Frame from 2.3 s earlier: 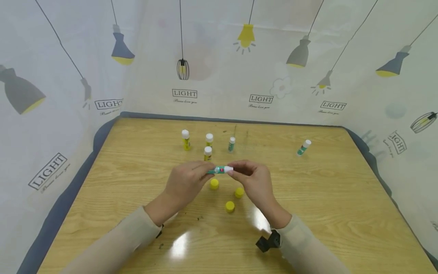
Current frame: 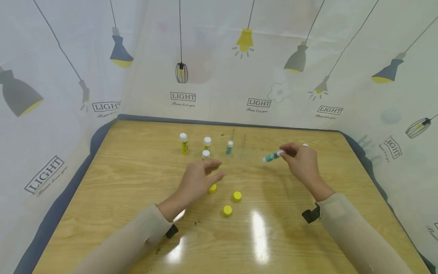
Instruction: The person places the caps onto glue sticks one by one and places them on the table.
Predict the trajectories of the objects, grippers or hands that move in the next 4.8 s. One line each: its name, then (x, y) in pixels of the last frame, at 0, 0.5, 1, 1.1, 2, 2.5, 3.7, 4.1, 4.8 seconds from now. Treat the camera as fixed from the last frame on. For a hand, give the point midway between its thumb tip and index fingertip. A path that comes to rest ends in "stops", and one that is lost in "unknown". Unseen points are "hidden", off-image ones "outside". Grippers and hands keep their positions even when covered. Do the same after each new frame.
green glue stick: (273, 157) (280, 155) (288, 154) (290, 154) (292, 153) (293, 152) hidden (294, 151) (294, 151)
green glue stick: (229, 148) (229, 148) (229, 148) (229, 148) (229, 148) (230, 147) (237, 151) (243, 151) (235, 155)
left hand: (224, 167) (230, 164) (233, 160) (233, 159) (233, 148) (232, 144) (238, 148) (245, 149) (239, 155)
right hand: (278, 150) (283, 148) (289, 146) (290, 146) (293, 145) (291, 143) (277, 149) (271, 151) (261, 154)

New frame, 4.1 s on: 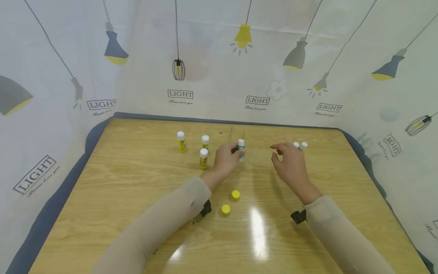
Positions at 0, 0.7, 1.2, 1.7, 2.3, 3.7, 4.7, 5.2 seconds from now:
green glue stick: (241, 150) (233, 154) (221, 158) (207, 163) (194, 168) (175, 171) (178, 174) (181, 176)
white glue stick cap: hidden hidden hidden (192, 191) (192, 191) hidden (196, 185) (200, 179)
left hand: (244, 147) (237, 153) (225, 158) (211, 164) (199, 168) (181, 170) (184, 172) (186, 174)
right hand: (270, 150) (259, 153) (254, 155) (244, 159) (231, 165) (189, 189) (196, 184) (201, 179)

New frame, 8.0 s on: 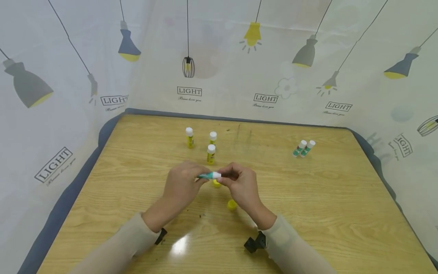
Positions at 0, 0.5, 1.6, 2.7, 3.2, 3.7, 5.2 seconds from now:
green glue stick: (207, 176) (211, 175) (227, 166) (264, 158) (277, 153) (288, 151) (293, 150)
white glue stick cap: (217, 175) (219, 175) (238, 166) (271, 156) (283, 150) (293, 147) (297, 144)
left hand: (211, 175) (214, 174) (209, 167) (204, 163) (202, 161) (201, 161) (194, 149)
right hand: (218, 174) (219, 173) (236, 166) (270, 154) (279, 147) (289, 144) (293, 143)

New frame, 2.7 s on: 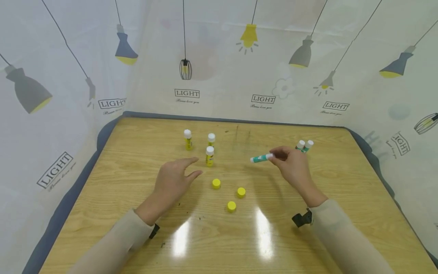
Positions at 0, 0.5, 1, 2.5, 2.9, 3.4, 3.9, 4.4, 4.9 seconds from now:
green glue stick: (261, 158) (274, 154) (286, 151) (290, 150) stops
white glue stick cap: (270, 156) (282, 150) (291, 147) (295, 144) stops
left hand: (202, 165) (201, 163) (200, 162) (192, 151) (191, 147) (190, 146) (191, 142) stops
right hand: (268, 154) (278, 148) (287, 144) (291, 143) (285, 147) (275, 153) (271, 155) (268, 156) (265, 159)

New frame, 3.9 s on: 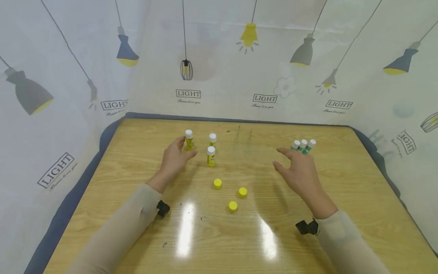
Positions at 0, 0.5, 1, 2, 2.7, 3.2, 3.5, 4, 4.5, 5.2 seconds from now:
yellow glue stick: (190, 139) (189, 139) (189, 138) (189, 138) (191, 137) (192, 139) (191, 141) (192, 149) (192, 156) (192, 159)
left hand: (193, 143) (192, 140) (194, 140) (193, 139) (195, 138) (195, 140) (195, 142) (196, 152) (197, 157) (197, 159)
right hand: (272, 155) (269, 156) (266, 159) (264, 160) (262, 161) (259, 163) (256, 164) (254, 166) (249, 170) (239, 188)

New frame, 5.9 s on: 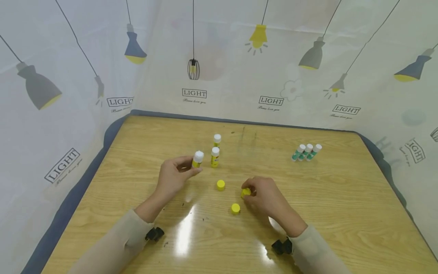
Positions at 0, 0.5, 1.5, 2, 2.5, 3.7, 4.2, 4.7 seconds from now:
yellow glue stick: (197, 161) (200, 162) (207, 168) (213, 169) (216, 172) (219, 174) stops
yellow glue stick cap: (246, 193) (243, 187) (241, 177) (239, 174) (236, 174) (233, 175) stops
left hand: (202, 162) (203, 164) (208, 168) (212, 168) (214, 168) (217, 171) stops
right hand: (243, 190) (241, 185) (241, 174) (240, 172) (237, 172) (234, 173) stops

